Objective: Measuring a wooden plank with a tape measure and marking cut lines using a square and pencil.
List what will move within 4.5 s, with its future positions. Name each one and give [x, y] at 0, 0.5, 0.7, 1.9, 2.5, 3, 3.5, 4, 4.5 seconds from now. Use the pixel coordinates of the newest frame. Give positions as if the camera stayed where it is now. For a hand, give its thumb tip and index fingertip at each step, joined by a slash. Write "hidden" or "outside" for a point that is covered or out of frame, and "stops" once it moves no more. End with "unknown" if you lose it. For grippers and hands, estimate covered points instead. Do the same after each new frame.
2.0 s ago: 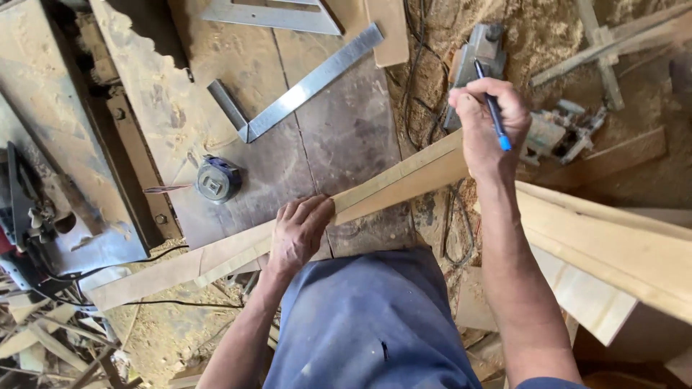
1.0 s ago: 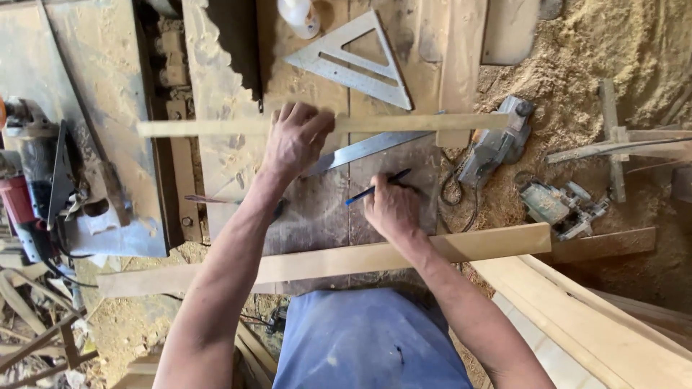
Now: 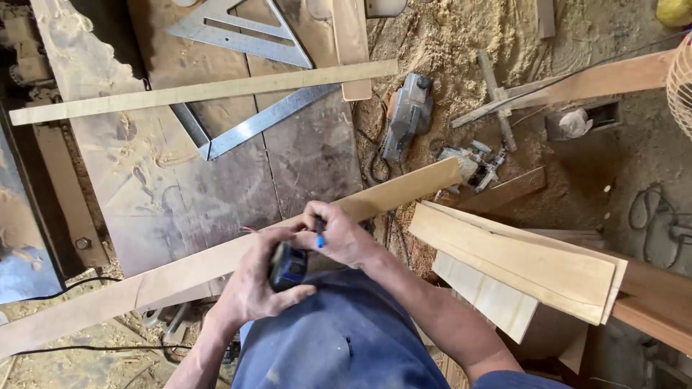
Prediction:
blue pen: [319, 230] [362, 237] [451, 204] hidden [275, 268] [234, 260] [215, 270] [199, 277] [203, 277]
tape measure: [288, 266] [320, 273] [272, 277] [104, 341] [106, 339] [107, 336] [111, 335] [114, 334] [111, 351]
left hand: [310, 290]/[287, 233] [335, 295]/[325, 258] [284, 299]/[285, 264] [98, 363]/[116, 313] [113, 357]/[127, 304] [110, 357]/[125, 305] [111, 358]/[125, 305] [113, 357]/[125, 304] [107, 364]/[128, 311]
right hand: [291, 236]/[314, 228] [336, 254]/[358, 245] [416, 202]/[425, 202] [431, 166]/[427, 164] [252, 248]/[247, 245] [217, 268]/[212, 267] [198, 277]/[196, 275] [181, 281]/[178, 279] [184, 280]/[180, 279]

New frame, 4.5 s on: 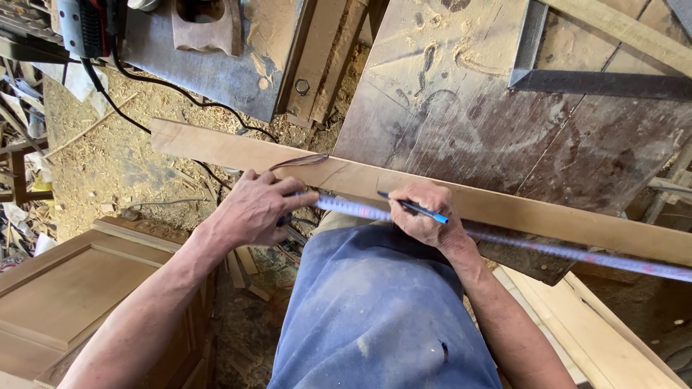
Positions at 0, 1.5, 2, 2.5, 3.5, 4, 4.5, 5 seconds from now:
wide wooden plank: [395, 182] [395, 182] [410, 182] [420, 180] [397, 181] [405, 190] [398, 190] [403, 195]
blue pen: [414, 207] [430, 241] [589, 243] [653, 287] [580, 289] [598, 303] [587, 300] [637, 334]
tape measure: [285, 214] [409, 261] [435, 123] [446, 79] stops
steel L-shaped try square: [592, 83] [592, 83] [592, 83] [608, 135] outside [687, 169] [674, 164] [678, 167]
left hand: [282, 225]/[321, 189] [414, 288]/[424, 249] [454, 155]/[455, 112] [569, 140]/[616, 130] [663, 244]/[662, 232] [627, 262]/[625, 247] [627, 259]/[623, 251] [624, 258]/[621, 248]
right hand: [392, 197]/[389, 194] [428, 241]/[433, 243] [559, 232]/[579, 226] [643, 264]/[671, 265] [587, 271]/[592, 263] [610, 280]/[612, 268] [596, 278]/[600, 268] [642, 315]/[646, 303]

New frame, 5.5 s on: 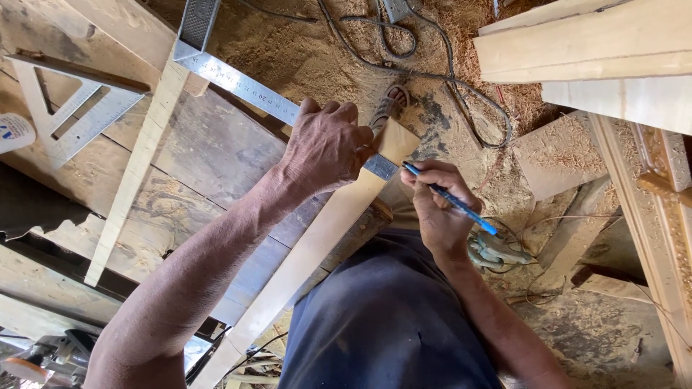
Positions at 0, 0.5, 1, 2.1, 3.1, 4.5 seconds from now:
wide wooden plank: [302, 259] [301, 259] [301, 259] [302, 256] [285, 292] [285, 258]
blue pen: [450, 198] [447, 196] [441, 195] [441, 193] [429, 154] [317, 313]
steel L-shaped try square: [262, 97] [261, 96] [260, 96] [260, 94] [218, 176] [188, 248]
left hand: [369, 150]/[360, 151] [366, 149]/[359, 150] [365, 147]/[357, 151] [371, 145]/[356, 151] [328, 218]/[315, 232] [263, 279]/[256, 281]
right hand: [410, 180]/[412, 177] [409, 180]/[415, 175] [403, 180]/[409, 173] [406, 178]/[410, 170] [427, 119]/[418, 109] [297, 305]/[294, 292]

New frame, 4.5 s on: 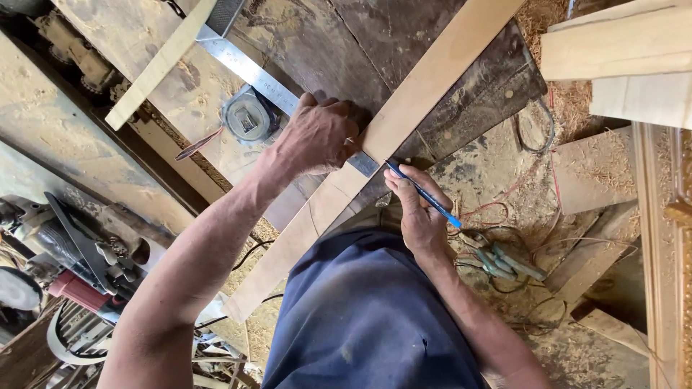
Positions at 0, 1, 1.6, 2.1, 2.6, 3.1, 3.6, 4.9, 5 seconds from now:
wide wooden plank: [389, 130] [389, 130] [389, 130] [389, 130] [389, 130] [391, 125] [358, 176] [323, 196] [332, 198]
thin wooden strip: [162, 63] [162, 63] [162, 63] [162, 63] [162, 63] [162, 63] outside [427, 77] [428, 81]
blue pen: [424, 194] [417, 190] [415, 190] [415, 189] [480, 153] [423, 96] [387, 153] outside outside
steel L-shaped try square: [270, 89] [268, 94] [271, 95] [271, 94] [267, 90] [265, 24] [322, 14] stops
left hand: [355, 149]/[343, 151] [358, 149]/[348, 147] [358, 146]/[348, 148] [359, 147]/[349, 146] [358, 142]/[348, 142] outside outside [402, 113]/[387, 88] [401, 115]/[388, 94]
right hand: [399, 180]/[397, 164] [391, 176]/[392, 166] [387, 173]/[389, 165] [386, 172]/[390, 165] [443, 120]/[447, 112] [410, 139]/[394, 92] [378, 153]/[375, 150] outside outside

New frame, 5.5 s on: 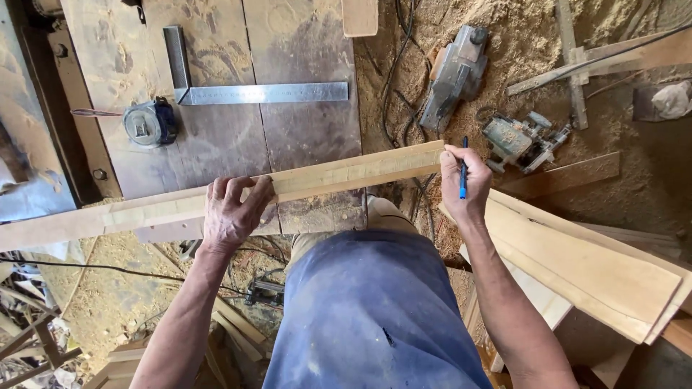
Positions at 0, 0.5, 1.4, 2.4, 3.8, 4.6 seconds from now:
thin wooden strip: [283, 187] [283, 184] [269, 189] [262, 192] [273, 187] [310, 185]
blue pen: [464, 170] [465, 172] [494, 173] [498, 167] [475, 169] [477, 181]
left hand: [269, 189]/[268, 180] [271, 188]/[269, 180] [130, 216]/[123, 205] [124, 219]/[116, 210] [167, 205]/[142, 208] [194, 184]/[247, 195]
right hand: [446, 151]/[445, 147] [452, 152]/[450, 153] [476, 146]/[473, 147] [482, 146]/[481, 146] [461, 152]/[461, 151] [467, 158]/[469, 157]

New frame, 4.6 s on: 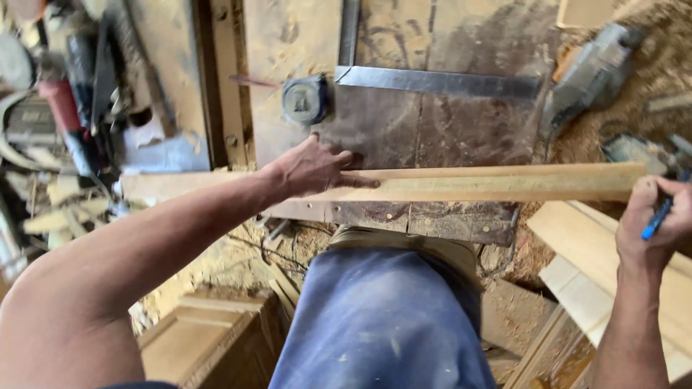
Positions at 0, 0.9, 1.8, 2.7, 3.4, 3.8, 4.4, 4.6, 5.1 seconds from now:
thin wooden strip: [454, 186] [451, 188] [433, 184] [434, 185] [438, 184] [438, 185] [443, 181] [449, 186] [466, 194]
blue pen: [660, 214] [627, 272] [307, 241] [430, 231] [313, 235] [427, 236] [516, 210] stops
left hand: [326, 164]/[380, 184] [407, 193]/[428, 162] [375, 172]/[426, 188] [372, 173]/[423, 188] [368, 168]/[427, 186] [366, 167]/[427, 184] [371, 181]/[424, 191] [416, 186]/[434, 192] [448, 176]/[505, 183]
right hand: [651, 184]/[652, 183] [635, 194]/[626, 209] [311, 217]/[309, 211] [409, 215]/[411, 207] [314, 220]/[317, 206] [413, 218]/[414, 210] [508, 196]/[513, 182] [504, 191]/[508, 182] [500, 189]/[516, 179]

